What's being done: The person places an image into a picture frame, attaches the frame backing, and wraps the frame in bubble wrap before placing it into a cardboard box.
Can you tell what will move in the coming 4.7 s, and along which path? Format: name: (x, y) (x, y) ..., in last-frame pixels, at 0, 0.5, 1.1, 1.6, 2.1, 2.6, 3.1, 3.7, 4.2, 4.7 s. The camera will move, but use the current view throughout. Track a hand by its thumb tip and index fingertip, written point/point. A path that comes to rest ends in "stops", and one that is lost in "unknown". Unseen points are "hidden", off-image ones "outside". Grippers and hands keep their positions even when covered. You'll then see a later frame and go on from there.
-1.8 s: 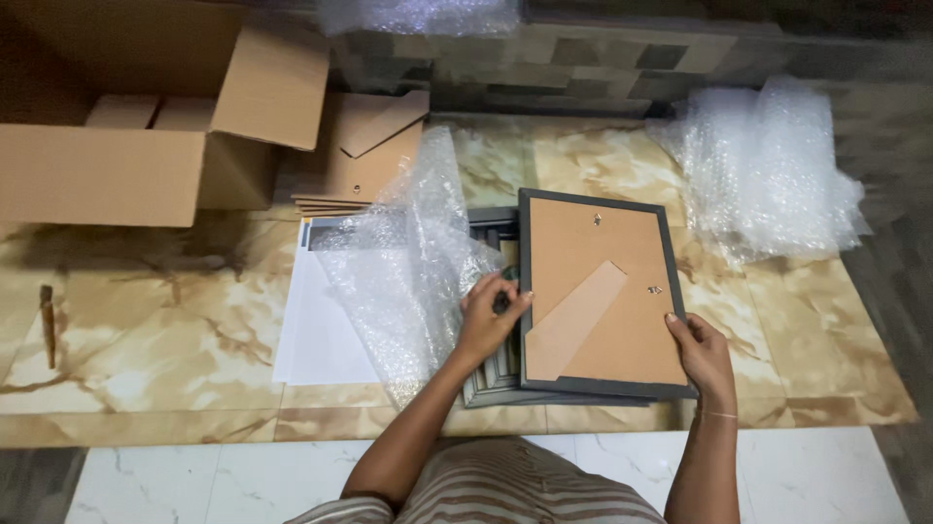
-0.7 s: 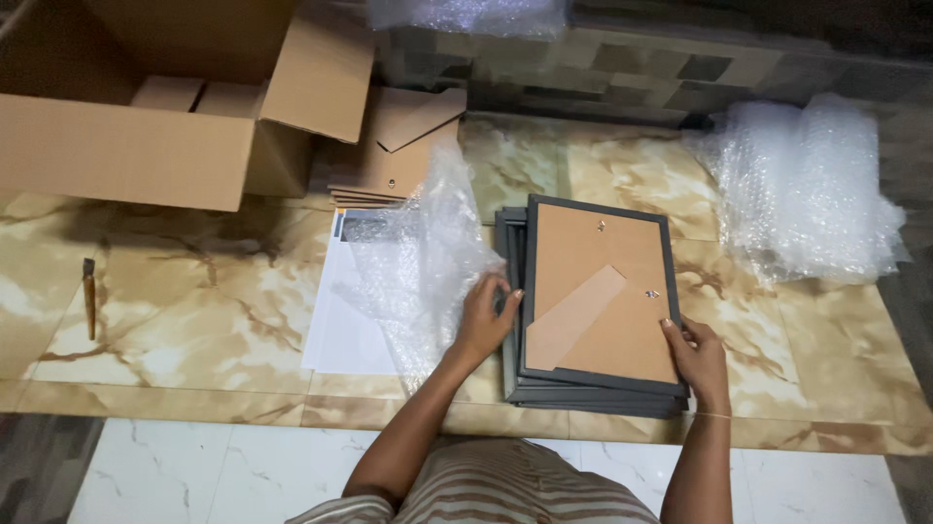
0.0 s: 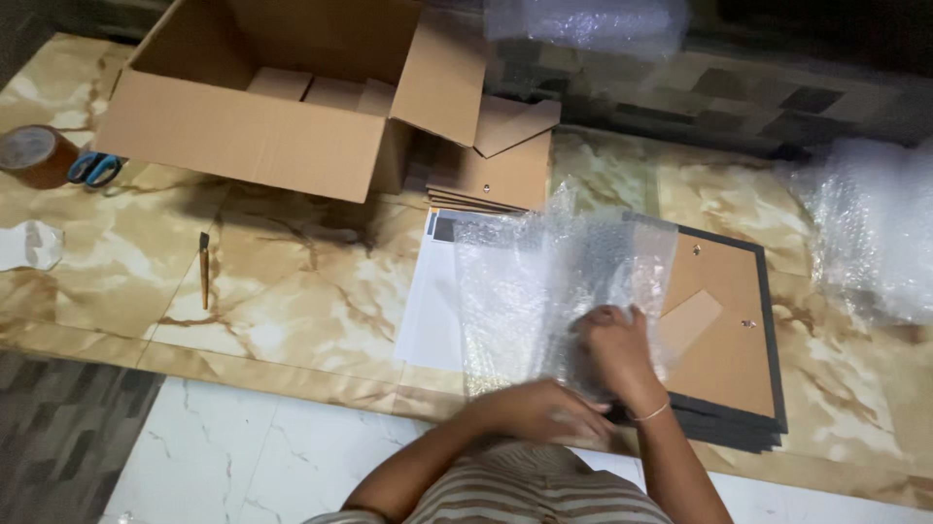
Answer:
clear bubble wrap sheet: (561, 298) (552, 311) (534, 337) (499, 306) (470, 305) (475, 316) (460, 314) (487, 314) (435, 310) (447, 313)
left hand: (585, 438)/(608, 440) (483, 297)/(460, 270) (366, 295)/(372, 281) (262, 326)/(275, 319) (416, 303)/(419, 285) (490, 331)/(482, 311) (524, 311)/(519, 274) (525, 316)/(522, 287) (570, 290)/(581, 294) (551, 257)/(542, 262)
right hand: (581, 355)/(570, 324) (610, 353)/(609, 338) (746, 332)/(746, 338) (767, 360)/(783, 351) (655, 330)/(698, 286) (697, 336)/(736, 313) (603, 282)/(604, 264) (721, 261)/(720, 254) (561, 310)/(559, 296) (760, 350)/(790, 365)

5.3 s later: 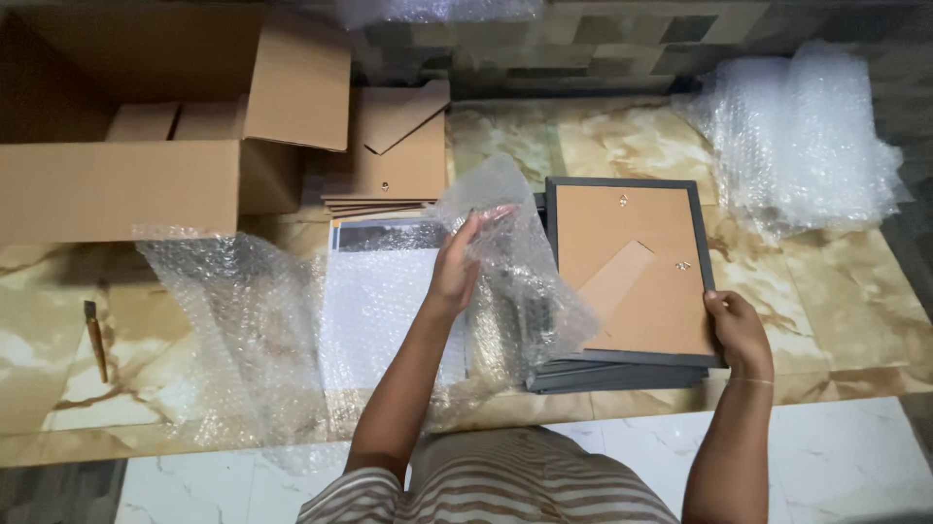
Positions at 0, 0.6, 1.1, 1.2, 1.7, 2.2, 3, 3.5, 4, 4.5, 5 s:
black picture frame with brown backing: (631, 271) (656, 274) (668, 278) (669, 282) (676, 289) (787, 265) (525, 297) (411, 317) (392, 310) (410, 303) (406, 307)
clear bubble wrap sheet: (372, 320) (406, 307) (403, 321) (402, 325) (403, 324) (395, 318) (410, 314) stops
left hand: (474, 218)/(496, 212) (560, 178)/(555, 195) (600, 206)/(611, 230) (594, 210)/(605, 237) (591, 205)/(598, 235) (638, 214)/(634, 247) (403, 323)/(379, 294) (331, 331)/(327, 297) (312, 307)/(312, 291) (336, 313)/(329, 297) (338, 320)/(330, 304)
right hand: (712, 296)/(706, 309) (746, 304)/(741, 298) (754, 314)/(749, 309) (752, 318)/(738, 328) (763, 337)/(747, 350) (915, 338)/(894, 370) (623, 295)/(611, 306) (502, 320)/(493, 332) (481, 317)/(470, 328) (498, 306)/(492, 323) (487, 308)/(487, 303)

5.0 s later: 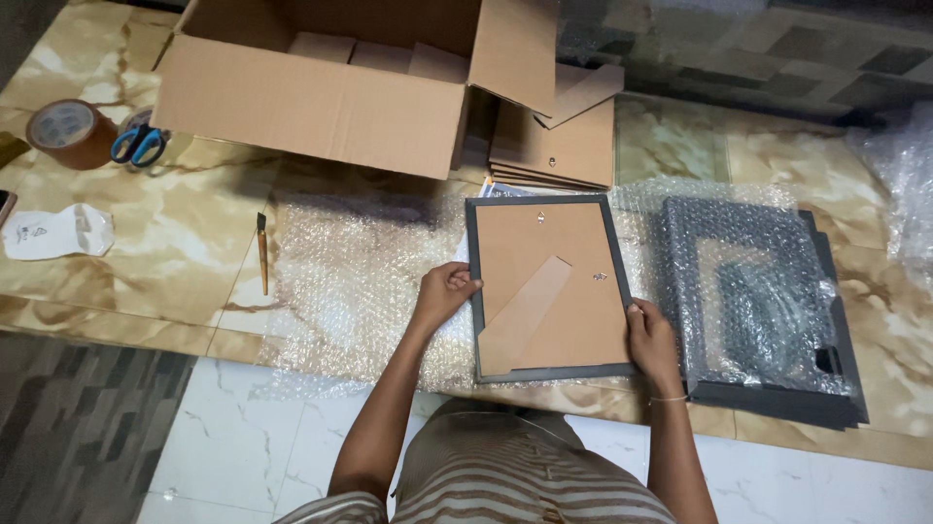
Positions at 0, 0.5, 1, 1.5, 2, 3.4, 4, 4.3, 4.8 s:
clear bubble wrap sheet: (539, 295) (539, 295) (539, 295) (534, 288) (601, 284) (616, 288) (614, 287) (613, 287) (619, 291)
left hand: (482, 285)/(471, 268) (484, 296)/(474, 266) (357, 321)/(335, 310) (295, 358)/(279, 364) (457, 334)/(455, 328) (502, 309)/(491, 286) (466, 286)/(451, 273) (467, 280)/(453, 271) (590, 256)/(600, 251)
right hand: (635, 305)/(629, 300) (633, 310)/(634, 298) (598, 320)/(626, 299) (597, 315)/(624, 288) (555, 320)/(565, 289) (627, 282)/(632, 286) (637, 272)/(634, 276) (625, 273)/(629, 278) (627, 271)/(643, 270)

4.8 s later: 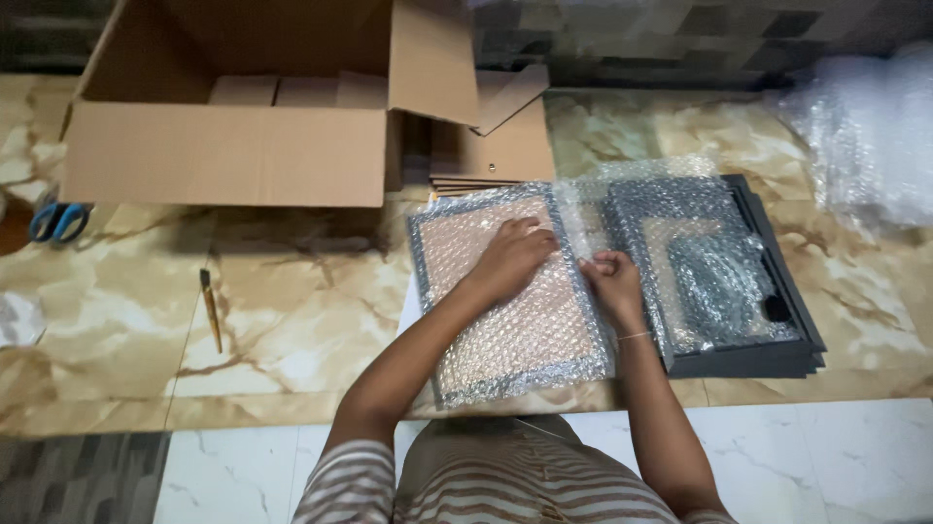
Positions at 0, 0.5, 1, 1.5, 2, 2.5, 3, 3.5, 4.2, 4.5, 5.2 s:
clear bubble wrap sheet: (583, 281) (578, 285) (584, 284) (583, 279) (579, 282) (572, 281) (572, 279) (568, 280) (564, 274) (561, 275) (572, 276)
left hand: (542, 255)/(551, 248) (565, 247)/(572, 257) (576, 252)/(578, 255) (577, 254)/(576, 255) (573, 258)/(573, 261) (572, 263)/(571, 265) (574, 260)/(569, 258) (573, 259)/(569, 259) (563, 251)/(562, 254) stops
right hand: (582, 262)/(598, 258) (575, 267)/(584, 266) (576, 255)/(576, 263) (551, 280)/(562, 268) (558, 277)/(564, 271) (559, 282)/(566, 276) (557, 288)/(563, 270) (559, 293)/(570, 275) (701, 244)/(721, 232) (714, 248)/(753, 243) (746, 225)/(759, 222)

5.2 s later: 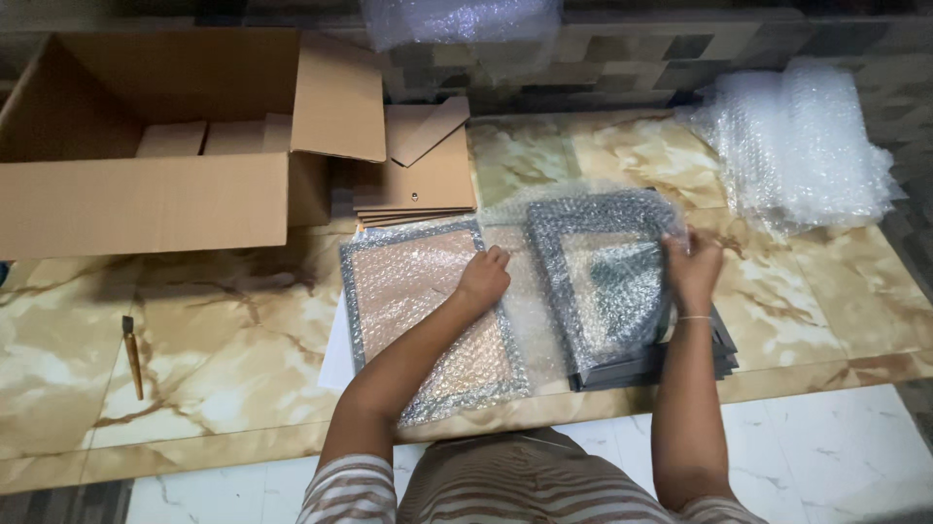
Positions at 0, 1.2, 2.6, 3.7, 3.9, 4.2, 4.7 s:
black picture frame with brown backing: (433, 319) (433, 319) (433, 319) (436, 326) (444, 323) (457, 309) (468, 299)
clear bubble wrap sheet: (518, 295) (533, 299) (437, 312) (441, 323) (446, 318) (463, 302) (474, 293)
left hand: (500, 276)/(500, 279) (499, 287)/(513, 260) (348, 299)/(346, 297) (343, 312)/(341, 315) (343, 308)/(340, 313) (357, 290)/(356, 293) (382, 277)/(382, 281)
right hand: (658, 237)/(671, 234) (689, 213)/(755, 186) (502, 274)/(517, 259) (491, 287)/(493, 280) (506, 285)/(508, 277) (532, 273)/(534, 271) (538, 264)/(539, 268)

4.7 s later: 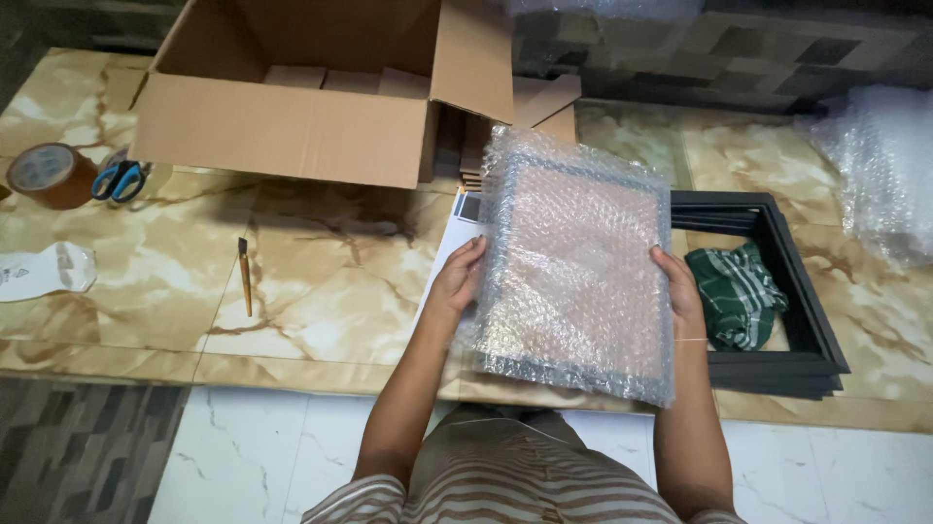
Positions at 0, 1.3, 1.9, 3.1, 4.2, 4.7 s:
black picture frame with brown backing: (579, 271) (576, 262) (570, 280) (454, 181) (322, 95) (350, 46)
clear bubble wrap sheet: (576, 268) (575, 262) (568, 279) (460, 183) (336, 100) (361, 52)
left hand: (484, 239)/(483, 242) (498, 240)/(503, 235) (505, 253)/(502, 252) (352, 170)/(356, 177) (263, 133)/(258, 129) (298, 89)/(309, 89)
right hand: (651, 248)/(649, 252) (649, 237)/(647, 238) (648, 253)/(649, 258) (594, 217)/(595, 209) (466, 98)/(473, 102) outside/(501, 6)

